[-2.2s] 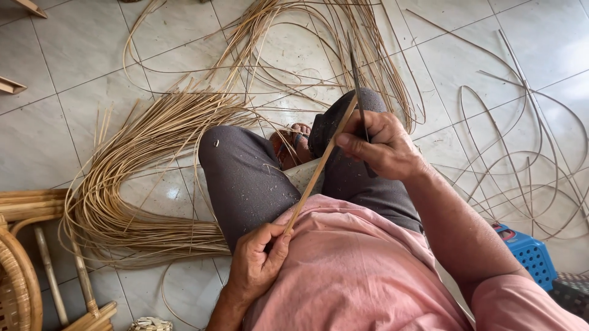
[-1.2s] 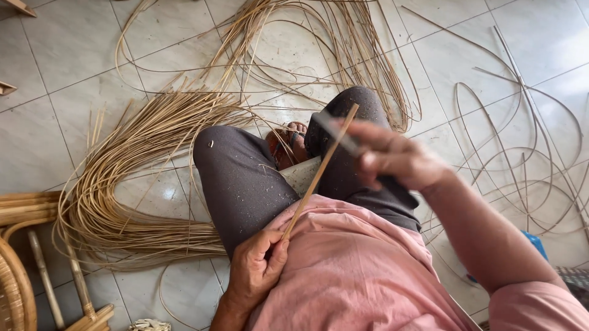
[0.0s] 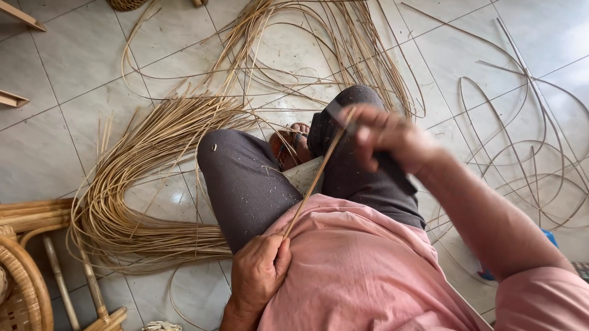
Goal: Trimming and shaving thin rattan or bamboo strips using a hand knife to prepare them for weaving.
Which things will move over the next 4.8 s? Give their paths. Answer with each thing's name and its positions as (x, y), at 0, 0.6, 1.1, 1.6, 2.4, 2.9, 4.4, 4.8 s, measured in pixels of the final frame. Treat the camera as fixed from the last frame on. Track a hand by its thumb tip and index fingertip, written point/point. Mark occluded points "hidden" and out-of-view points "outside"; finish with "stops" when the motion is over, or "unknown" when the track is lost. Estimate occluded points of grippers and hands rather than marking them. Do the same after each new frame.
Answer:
knife with black handle: (364, 141) (340, 162) (345, 158) (347, 166) (361, 137) (324, 135) (329, 143) (306, 174)
long rattan strip: (318, 177) (315, 176) (315, 178) (316, 177) (307, 188) (299, 166) (302, 175) (298, 172)
left hand: (286, 245)/(283, 242) (287, 250)/(284, 246) (284, 245)/(281, 245) (286, 246)/(283, 245) (281, 260)/(279, 257) (300, 167)/(311, 143) (301, 180)/(309, 175) (303, 175)/(303, 178)
right hand: (353, 140)/(324, 115) (353, 172)/(323, 147) (357, 159)/(334, 142) (355, 171)/(325, 145) (337, 142)/(340, 138) (326, 148)/(303, 123) (338, 152)/(311, 117) (317, 180)/(290, 155)

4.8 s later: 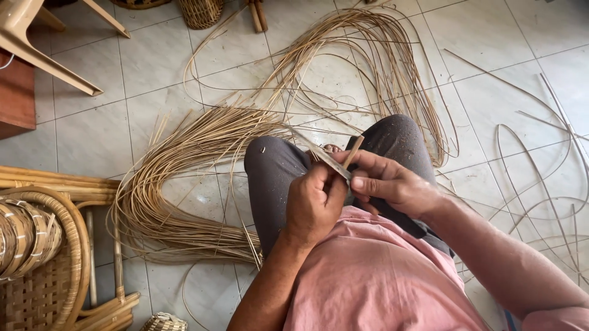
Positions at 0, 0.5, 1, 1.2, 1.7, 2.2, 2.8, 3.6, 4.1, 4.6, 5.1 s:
knife with black handle: (348, 176) (361, 157) (354, 160) (343, 158) (352, 151) (482, 152) (395, 118) (358, 180) (357, 175) (374, 142) (350, 172)
long rattan strip: (342, 170) (347, 168) (337, 170) (334, 173) (330, 166) (354, 180) (343, 187) (358, 161) (348, 164) (351, 174) (340, 176)
left hand: (346, 173)/(345, 177) (346, 180)/(343, 186) (338, 183)/(336, 191) (333, 181)/(330, 187) (327, 183)/(322, 188) (348, 200)/(341, 207) (341, 210)/(333, 215) (342, 189)/(342, 190) (336, 191)/(332, 199) (336, 193)/(333, 199) (332, 195)/(329, 205)
right hand: (358, 181)/(335, 157) (371, 162)/(350, 145) (363, 167)/(352, 120) (348, 166)/(336, 135) (363, 160)/(337, 131) (444, 115)/(432, 102) (367, 174)/(354, 156) (369, 198)/(349, 148) (358, 189)/(367, 120) (383, 158)/(391, 96) (354, 188)/(352, 122)

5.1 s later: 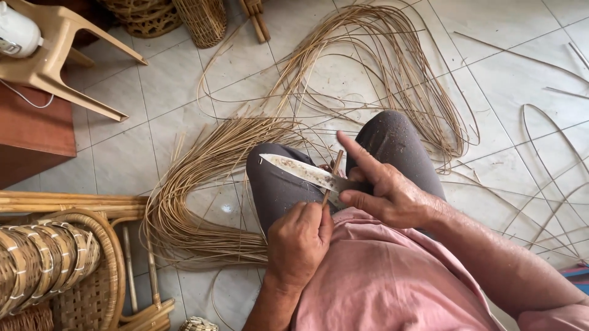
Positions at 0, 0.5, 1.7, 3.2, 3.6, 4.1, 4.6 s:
knife with black handle: (338, 185) (344, 197) (356, 202) (495, 89) (378, 146) (373, 164) (366, 157)
long rattan strip: (329, 188) (339, 189) (326, 189) (359, 129) (368, 137) (375, 137) (367, 138)
left hand: (323, 208)/(320, 218) (328, 213)/(325, 217) (327, 211)/(322, 217) (304, 226)/(308, 234) (314, 221)/(314, 229) (317, 222)/(317, 232) (320, 226)/(319, 234)
right hand: (343, 200)/(336, 135) (360, 211)/(336, 173) (359, 193)/(328, 166) (496, 48)/(475, 37) (349, 164)/(361, 157) (364, 171)/(371, 164) (367, 164)/(376, 150)

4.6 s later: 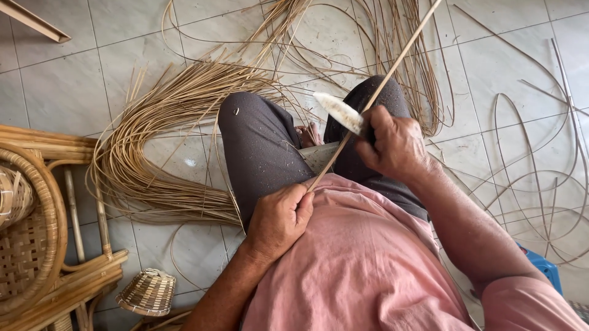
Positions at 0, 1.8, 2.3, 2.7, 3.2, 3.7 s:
knife with black handle: (361, 126) (454, 91) (392, 127) (387, 140) (358, 148) (344, 163)
long rattan strip: (370, 104) (377, 119) (373, 121) (376, 118) (383, 116) (377, 111)
left hand: (309, 194)/(306, 202) (309, 214)/(314, 219) (309, 204)/(314, 213) (310, 204)/(315, 213) (313, 208)/(317, 218) (308, 202)/(314, 211)
right hand: (361, 134)/(372, 119) (456, 83)/(440, 66) (370, 147)/(368, 134) (380, 148)/(363, 154) (360, 168)/(345, 150) (356, 165)/(344, 158)

